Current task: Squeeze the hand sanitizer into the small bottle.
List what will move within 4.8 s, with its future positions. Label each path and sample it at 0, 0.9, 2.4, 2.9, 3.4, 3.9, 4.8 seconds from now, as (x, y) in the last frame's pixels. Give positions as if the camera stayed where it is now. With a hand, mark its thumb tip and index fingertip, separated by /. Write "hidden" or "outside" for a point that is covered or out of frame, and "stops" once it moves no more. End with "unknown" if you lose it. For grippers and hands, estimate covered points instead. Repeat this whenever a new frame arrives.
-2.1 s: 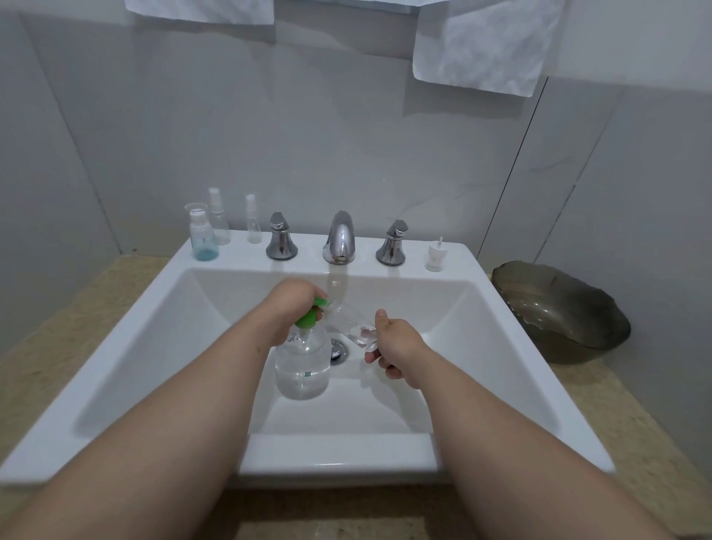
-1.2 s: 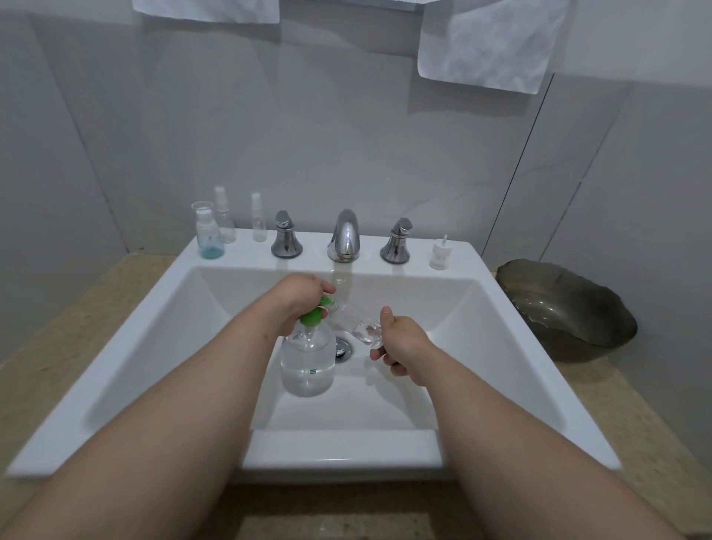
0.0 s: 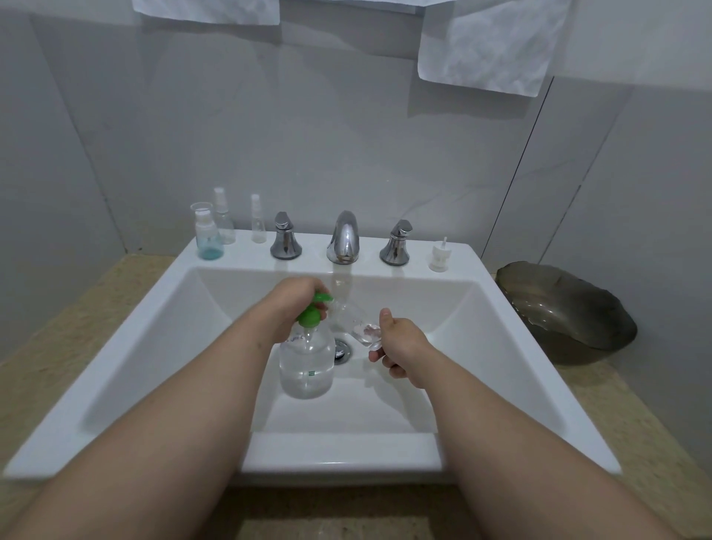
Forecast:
left hand: (322, 296)/(326, 300) (321, 302)/(328, 304) (319, 297)/(327, 301) (304, 295)/(325, 293) (324, 292)/(324, 296) stops
right hand: (388, 309)/(372, 335) (388, 310)/(373, 335) (389, 310)/(372, 334) (382, 308)/(369, 341) (374, 320)/(367, 335) (356, 359)/(356, 342) (356, 359)/(355, 346)

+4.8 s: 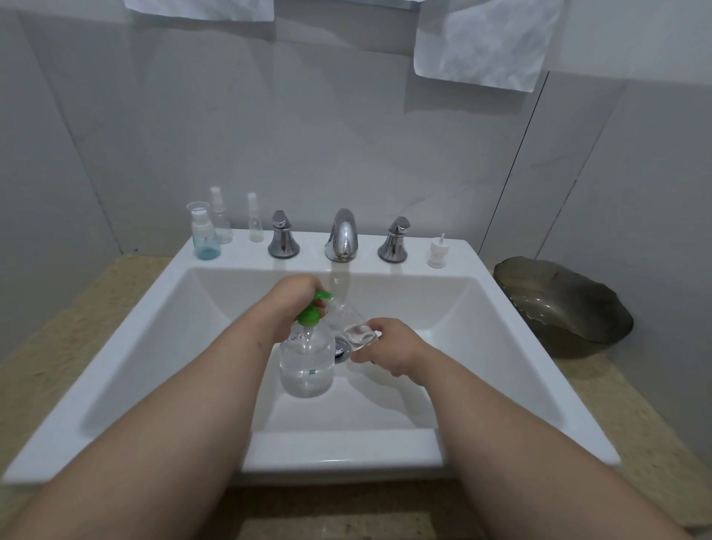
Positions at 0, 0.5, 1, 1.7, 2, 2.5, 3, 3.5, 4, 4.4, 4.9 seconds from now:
left hand: (321, 293)/(326, 297) (303, 293)/(330, 290) (322, 283)/(323, 292) (321, 293)/(332, 296) (311, 291)/(330, 291) (316, 297)/(328, 300) (321, 296)/(327, 299) (314, 292)/(332, 295) (311, 301)/(329, 302) (323, 293)/(327, 297) (311, 295)/(329, 296)

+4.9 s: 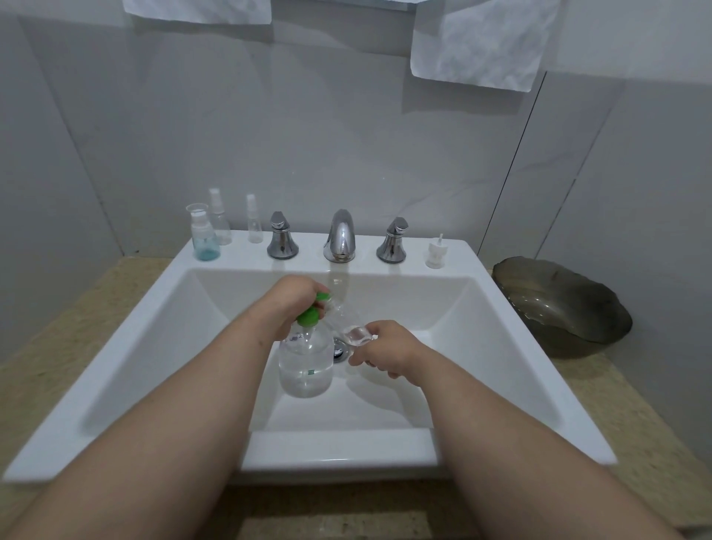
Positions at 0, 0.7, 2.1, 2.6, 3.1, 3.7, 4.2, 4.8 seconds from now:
left hand: (310, 295)/(327, 296) (314, 305)/(322, 309) (326, 292)/(326, 295) (328, 275)/(328, 291) (328, 290)/(331, 295) (307, 298)/(326, 296) (321, 295)/(322, 298) (324, 292)/(330, 294)

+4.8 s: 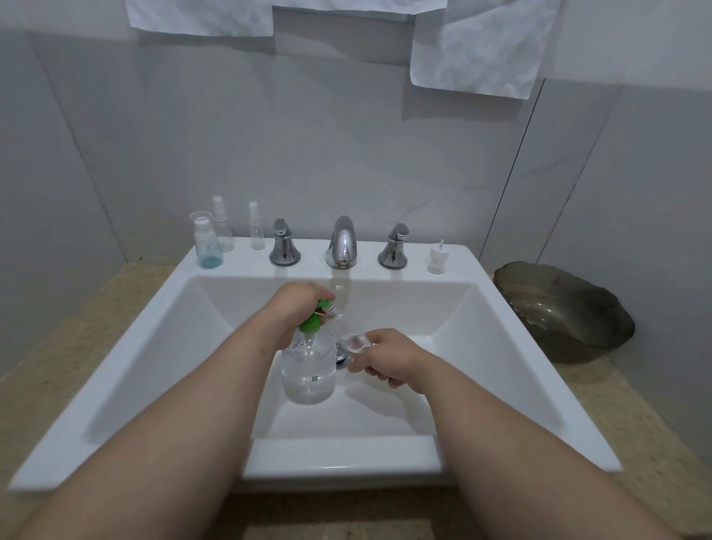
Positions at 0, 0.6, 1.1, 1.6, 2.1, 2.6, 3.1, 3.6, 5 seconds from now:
left hand: (326, 298)/(332, 301) (313, 308)/(333, 304) (326, 282)/(328, 301) (322, 302)/(335, 306) (307, 306)/(337, 305) (323, 300)/(330, 304) (309, 301)/(336, 298) (315, 306)/(333, 302) (301, 303)/(334, 302)

